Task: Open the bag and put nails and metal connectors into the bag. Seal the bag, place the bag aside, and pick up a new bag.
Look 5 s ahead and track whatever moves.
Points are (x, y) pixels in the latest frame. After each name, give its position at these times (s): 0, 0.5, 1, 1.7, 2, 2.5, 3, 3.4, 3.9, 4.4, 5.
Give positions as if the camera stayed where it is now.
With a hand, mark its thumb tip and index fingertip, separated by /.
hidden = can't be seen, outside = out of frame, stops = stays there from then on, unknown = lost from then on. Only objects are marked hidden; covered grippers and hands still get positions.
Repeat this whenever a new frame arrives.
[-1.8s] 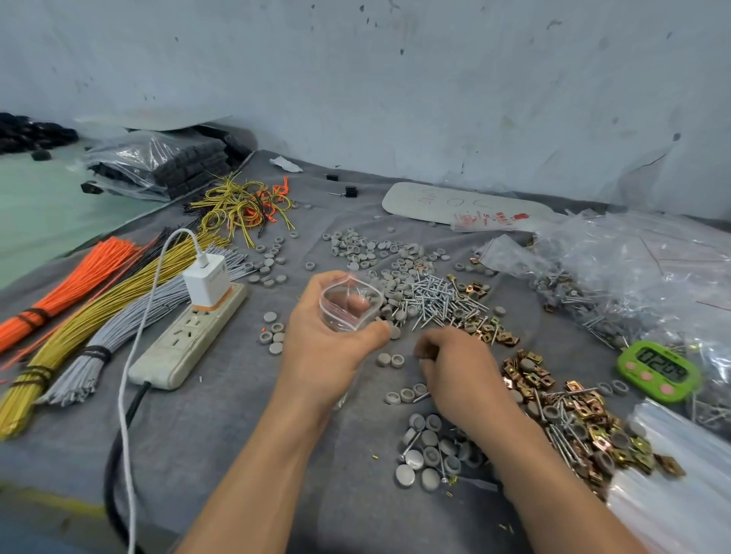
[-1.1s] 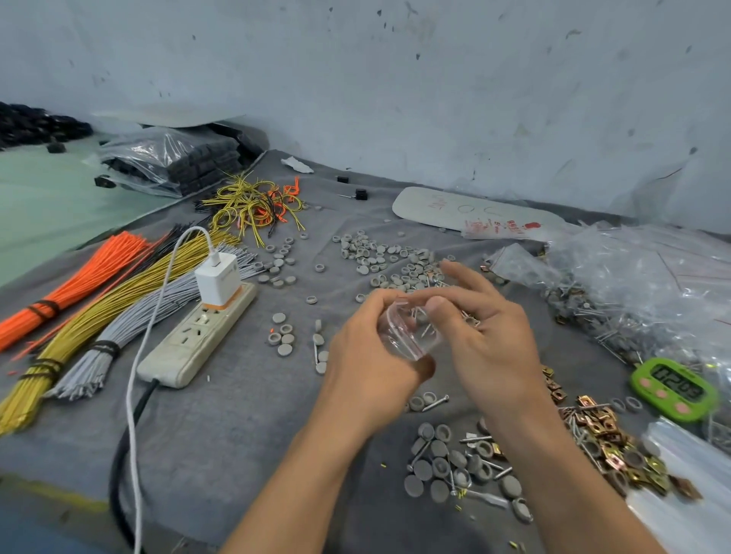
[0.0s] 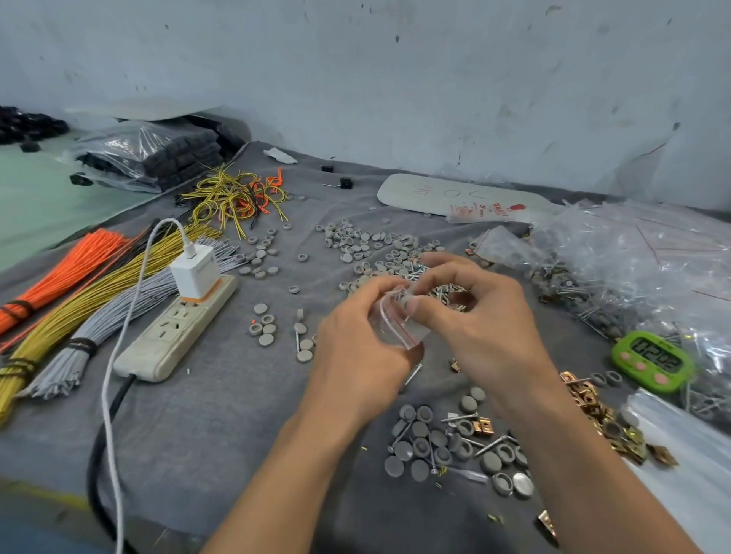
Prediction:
clear zip bag with hardware: (401, 319) (366, 300) (389, 312) (335, 291) (337, 291) (384, 303) (389, 351) (423, 355) (441, 358) (443, 362) (442, 367)
gray round cap: (382, 389) (382, 389) (385, 377) (389, 360) (391, 352) hidden hidden hidden hidden hidden hidden
left hand: (421, 343)/(416, 287) (392, 317)/(387, 285) (411, 332)/(405, 291) (367, 305)/(354, 269) (375, 305)/(358, 270) (406, 319)/(408, 286) (382, 289)/(393, 296) (407, 304)/(408, 304) (421, 308)/(418, 312) (420, 305)/(424, 310) (456, 323)/(461, 320)
right hand: (400, 305)/(406, 297) (397, 373)/(400, 375) (433, 289)/(430, 278) (369, 381)/(374, 379) (388, 339)/(387, 341) (432, 286)/(421, 278) (402, 351)/(404, 374) (429, 360)/(423, 353) (474, 313)/(473, 323) (476, 313)/(479, 324) (459, 329)/(460, 331)

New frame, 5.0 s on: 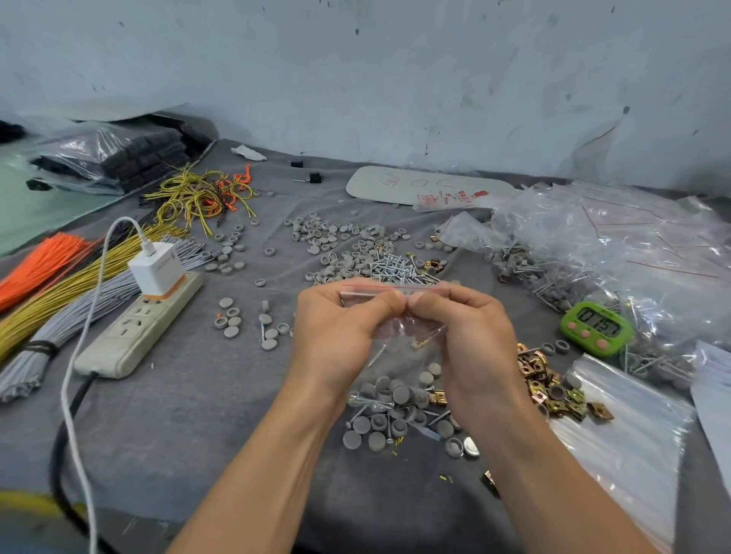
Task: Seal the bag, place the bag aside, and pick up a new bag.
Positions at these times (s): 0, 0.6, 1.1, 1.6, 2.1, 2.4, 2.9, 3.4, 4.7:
clear zip bag with hardware: (391, 343) (400, 346) (399, 343) (399, 346) (404, 343) (406, 333) (457, 301) outside hidden
left hand: (404, 301)/(406, 298) (405, 292)/(404, 293) (383, 283)/(392, 293) (390, 290)/(396, 296) (377, 277)/(391, 282) (384, 275)/(388, 282) (456, 332)/(457, 321) (593, 377)/(588, 349) (598, 415)/(607, 427)
right hand: (404, 305)/(405, 307) (404, 293)/(410, 302) (427, 293)/(424, 298) (419, 296)/(420, 305) (436, 293)/(439, 307) (406, 319)/(401, 317) (457, 343)/(446, 340) (718, 331)/outside (626, 402)/(625, 440)

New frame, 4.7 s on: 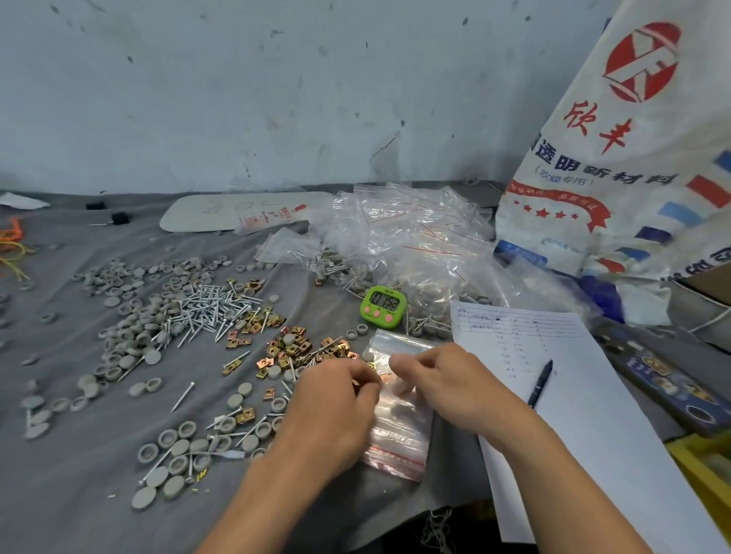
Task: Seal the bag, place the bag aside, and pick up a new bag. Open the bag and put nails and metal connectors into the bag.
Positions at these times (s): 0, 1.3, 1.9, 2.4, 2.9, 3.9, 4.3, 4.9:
small clear zip bag: (396, 402) (297, 368) (207, 334) (215, 331) (208, 331) (193, 326) (173, 330) (243, 361)
stack of empty zip bags: (399, 420) (399, 420) (387, 431) (383, 425) (374, 440) (377, 432) (387, 409) (387, 409)
left hand: (375, 380)/(381, 387) (283, 360)/(287, 348) (175, 339)/(169, 329) (176, 338)/(172, 327) (174, 338)/(171, 325) (154, 322)/(146, 315) (127, 329)/(126, 320) (213, 360)/(219, 339)
right hand: (385, 363)/(394, 392) (310, 338)/(304, 353) (380, 371)/(355, 348) (411, 355)/(402, 351) (361, 363)/(326, 341) (360, 366)/(331, 353) (300, 357)/(283, 339) (247, 357)/(245, 367)

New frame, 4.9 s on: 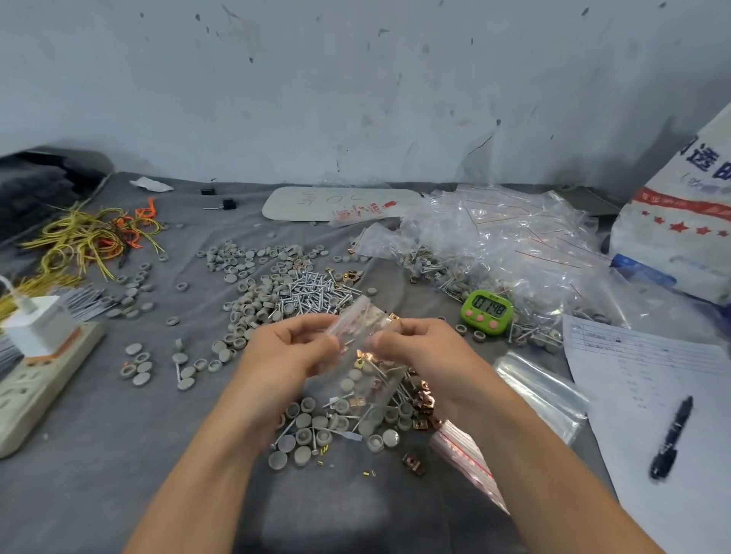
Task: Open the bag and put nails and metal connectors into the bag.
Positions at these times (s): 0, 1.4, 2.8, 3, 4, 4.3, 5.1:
small clear zip bag: (365, 348) (351, 358) (326, 299) (313, 296) (204, 334) (211, 336) (260, 359)
left hand: (339, 344)/(345, 325) (371, 381)/(352, 388) (346, 366)/(353, 328) (352, 364)/(368, 318) (197, 350)/(184, 294) (206, 347)/(189, 301) (264, 379)/(251, 317)
right hand: (368, 345)/(369, 354) (349, 350)/(357, 386) (332, 346)/(335, 325) (331, 333)/(337, 348) (299, 287)/(307, 267) (301, 322)/(286, 296) (330, 326)/(324, 317)

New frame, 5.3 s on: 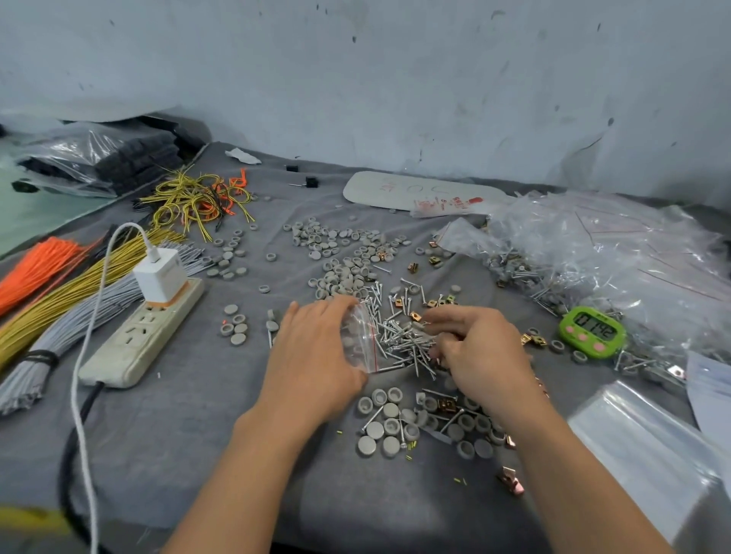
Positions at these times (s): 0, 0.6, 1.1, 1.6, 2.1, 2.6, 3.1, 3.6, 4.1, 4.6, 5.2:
small clear zip bag: (360, 336) (382, 341) (383, 340) (326, 289) (346, 308) (307, 274) (381, 339) (363, 320) (377, 322) (373, 336) (386, 340)
silver nail: (420, 324) (424, 329) (389, 335) hidden hidden hidden hidden hidden hidden hidden hidden
left hand: (363, 363)/(357, 295) (412, 373)/(382, 301) (415, 373)/(393, 317) (369, 299)/(345, 282) (316, 261)/(333, 273) (348, 278)/(321, 244) (399, 364)/(387, 308) (375, 338)/(370, 301) (408, 349)/(381, 311) (395, 358)/(368, 301) (399, 353)/(391, 327)
right hand: (444, 334)/(420, 319) (430, 318)/(429, 338) (398, 340)/(386, 335) (415, 353)/(403, 353) (399, 384)/(413, 394) (410, 372)/(419, 377) (412, 340)/(406, 337) (438, 321)/(425, 313) (432, 359)/(421, 352) (433, 324)/(432, 330) (386, 334)/(379, 333)

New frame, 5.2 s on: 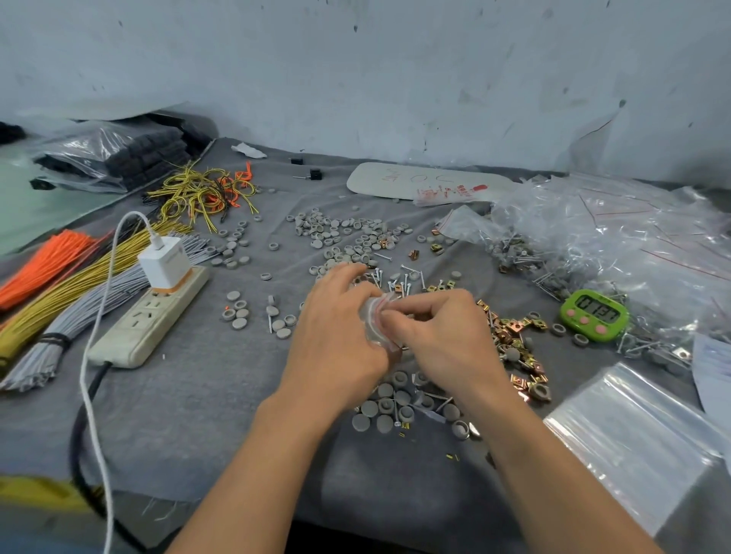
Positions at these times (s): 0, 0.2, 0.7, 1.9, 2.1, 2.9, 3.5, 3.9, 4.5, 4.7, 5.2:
small clear zip bag: (380, 321) (363, 309) (363, 313) (375, 316) (375, 310) (367, 311) (366, 313) (372, 312) (356, 305) (351, 305) (364, 317)
left hand: (393, 333)/(386, 310) (379, 328)/(362, 295) (382, 330)/(363, 293) (391, 337)/(379, 306) (387, 329)/(376, 303) (382, 332)/(361, 298) (381, 333)/(360, 298) (386, 327)/(378, 302) (368, 325)/(351, 289) (363, 325)/(347, 291) (378, 335)/(375, 305)
right hand: (379, 315)/(372, 313) (417, 312)/(414, 301) (438, 339)/(421, 334) (371, 312)/(373, 302) (370, 323)/(355, 316) (419, 318)/(415, 321) (387, 315)/(384, 303) (373, 331)/(360, 316) (414, 339)/(407, 335) (417, 320)/(410, 324) (362, 329)/(354, 322)

